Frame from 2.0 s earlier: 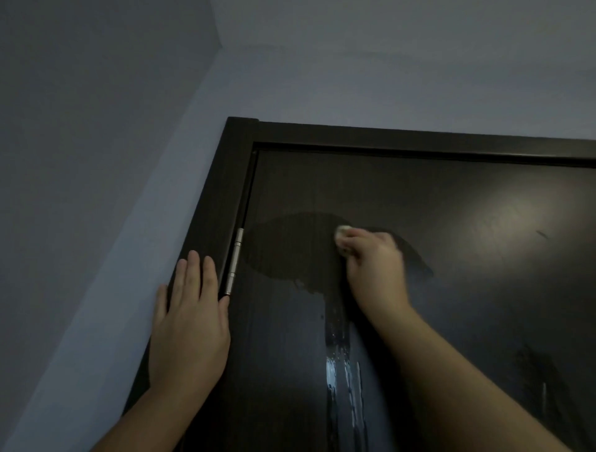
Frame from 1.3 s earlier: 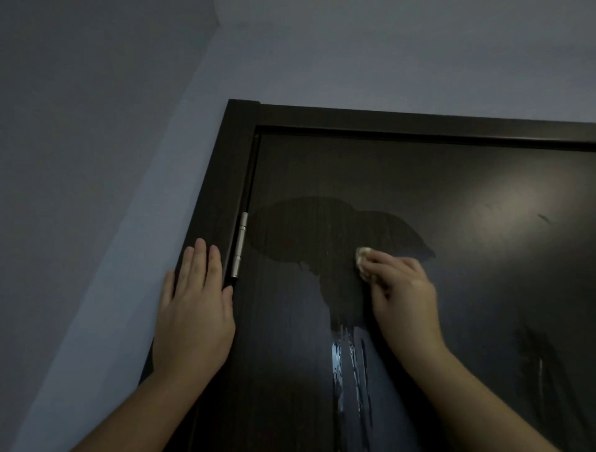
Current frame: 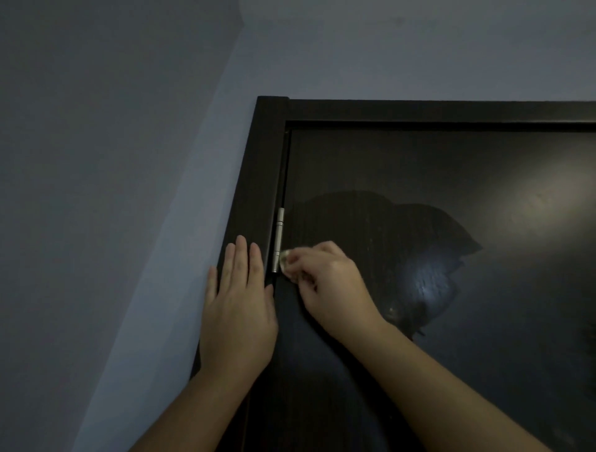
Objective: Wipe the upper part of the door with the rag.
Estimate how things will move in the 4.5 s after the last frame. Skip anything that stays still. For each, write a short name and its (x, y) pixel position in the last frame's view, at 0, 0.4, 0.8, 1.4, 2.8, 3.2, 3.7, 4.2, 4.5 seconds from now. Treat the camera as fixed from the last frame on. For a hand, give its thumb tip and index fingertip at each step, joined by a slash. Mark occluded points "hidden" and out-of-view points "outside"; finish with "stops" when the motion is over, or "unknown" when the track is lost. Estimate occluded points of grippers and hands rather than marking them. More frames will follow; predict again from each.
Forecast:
checkered rag: (287, 263) (300, 301) (382, 305) (412, 265) (271, 316) (272, 357) (330, 339) (430, 386) (438, 387)
left hand: (268, 281)/(253, 241) (265, 298)/(249, 256) (262, 315)/(245, 272) (261, 321)/(243, 276) (251, 325)/(248, 278) (242, 327)/(245, 280) (259, 386)/(234, 329) (252, 388)/(232, 336) (253, 387)/(233, 335)
right hand: (300, 278)/(286, 272) (318, 317)/(302, 311) (405, 324)/(382, 318) (430, 289)/(409, 280) (286, 332)/(271, 326) (291, 372)/(271, 371) (346, 361)/(325, 353) (466, 406)/(436, 399) (477, 418)/(443, 403)

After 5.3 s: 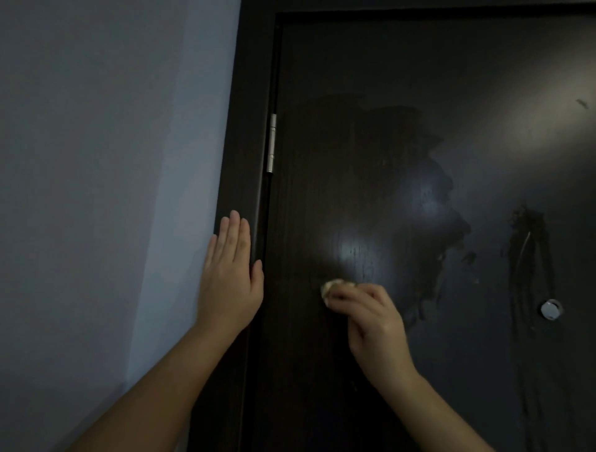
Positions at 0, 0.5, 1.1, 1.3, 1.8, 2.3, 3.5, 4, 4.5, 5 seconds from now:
checkered rag: (332, 291) (280, 253) (340, 294) (350, 328) (457, 241) (413, 178) (292, 151) (332, 227) (276, 279) (318, 345)
left hand: (257, 260)/(242, 218) (249, 261)/(243, 224) (257, 272)/(241, 229) (257, 283)/(241, 240) (256, 285)/(240, 242) (268, 216)/(247, 177) (263, 178)/(241, 136) (259, 260)/(243, 220) (243, 309)/(243, 271) (250, 335)/(238, 289)
right hand: (348, 314)/(330, 300) (289, 274)/(275, 261) (362, 311)/(340, 302) (376, 351)/(351, 335) (476, 265)/(457, 249) (424, 199)/(411, 185) (303, 161)/(290, 154) (344, 247)/(329, 237) (285, 305)/(271, 291) (335, 366)/(314, 354)

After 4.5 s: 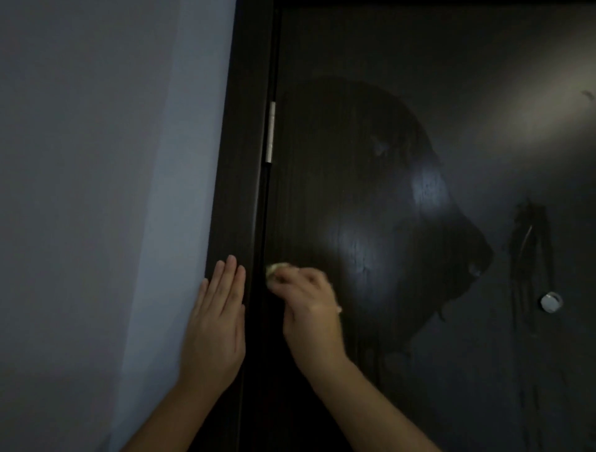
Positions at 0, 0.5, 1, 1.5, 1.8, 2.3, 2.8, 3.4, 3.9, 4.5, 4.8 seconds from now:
checkered rag: (276, 273) (318, 340) (347, 321) (373, 378) (368, 396) (349, 340) (354, 368) (401, 345) (424, 309) (308, 357) (271, 326)
left hand: (241, 303)/(241, 264) (249, 329)/(237, 283) (249, 330)/(234, 285) (248, 330)/(232, 287) (248, 331)/(232, 286) (248, 329)/(232, 287) (249, 330)/(233, 287) (249, 330)/(233, 288) (249, 330)/(233, 286) (237, 350)/(220, 306) (226, 362)/(214, 319)
right hand: (284, 299)/(270, 285) (335, 360)/(314, 349) (363, 349)/(344, 333) (392, 403)/(369, 386) (387, 422)/(363, 403) (361, 368)/(345, 350) (370, 393)/(350, 376) (422, 366)/(401, 353) (439, 345)/(420, 325) (317, 385)/(304, 369) (282, 349)/(269, 335)

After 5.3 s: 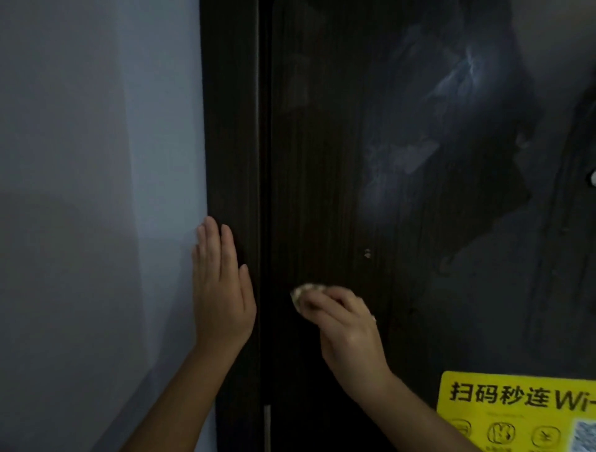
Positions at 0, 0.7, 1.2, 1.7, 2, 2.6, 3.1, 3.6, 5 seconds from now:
checkered rag: (304, 298) (429, 385) (396, 327) (375, 294) (415, 271) (306, 311) (283, 294) (374, 356) (416, 338)
left hand: (240, 260)/(220, 224) (424, 373)/(422, 346) (400, 340)/(394, 308) (369, 312)/(364, 281) (411, 287)/(412, 258) (303, 329)/(299, 300) (281, 310)/(275, 284) (372, 363)/(363, 347) (406, 352)/(416, 322)
right hand: (310, 327)/(294, 310) (457, 367)/(422, 348) (460, 359)/(489, 303) (461, 363)/(489, 304) (461, 363)/(487, 305) (442, 369)/(476, 312) (450, 375)/(473, 320) (454, 393)/(482, 335) (450, 404)/(476, 340)

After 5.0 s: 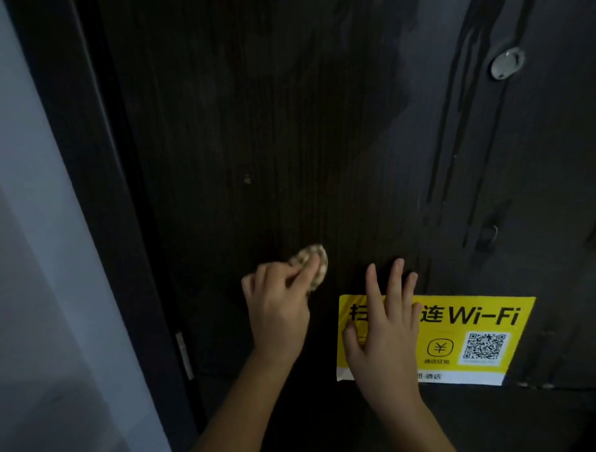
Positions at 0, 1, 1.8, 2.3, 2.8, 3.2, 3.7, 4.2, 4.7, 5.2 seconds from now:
checkered rag: (310, 266) (242, 320) (225, 351) (240, 374) (325, 366) (308, 344) (314, 262) (207, 365) (273, 358) (325, 303)
left hand: (300, 279)/(310, 249) (236, 330)/(235, 312) (228, 358)/(220, 342) (242, 386)/(238, 369) (331, 368)/(325, 357) (310, 350)/(308, 334) (307, 274)/(309, 252) (204, 377)/(201, 364) (267, 358)/(268, 345) (313, 303)/(328, 281)
right hand: (346, 324)/(373, 264) (330, 344)/(357, 290) (332, 348)/(356, 292) (335, 350)/(354, 295) (341, 354)/(372, 293) (348, 356)/(377, 296) (342, 352)/(372, 294) (331, 352)/(359, 299) (328, 350)/(353, 297) (341, 308)/(328, 278)

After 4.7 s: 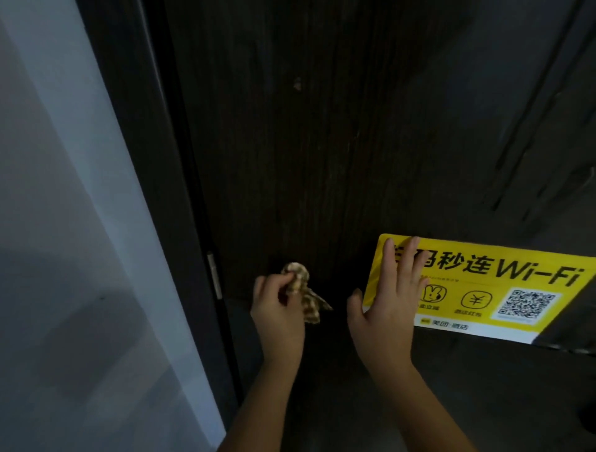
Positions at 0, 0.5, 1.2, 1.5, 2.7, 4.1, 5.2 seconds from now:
checkered rag: (301, 289) (369, 236) outside outside outside outside outside
left hand: (294, 288)/(297, 276) (355, 236)/(376, 214) outside outside unknown
right hand: (357, 288)/(393, 238) (385, 243)/(378, 209) outside outside outside outside outside

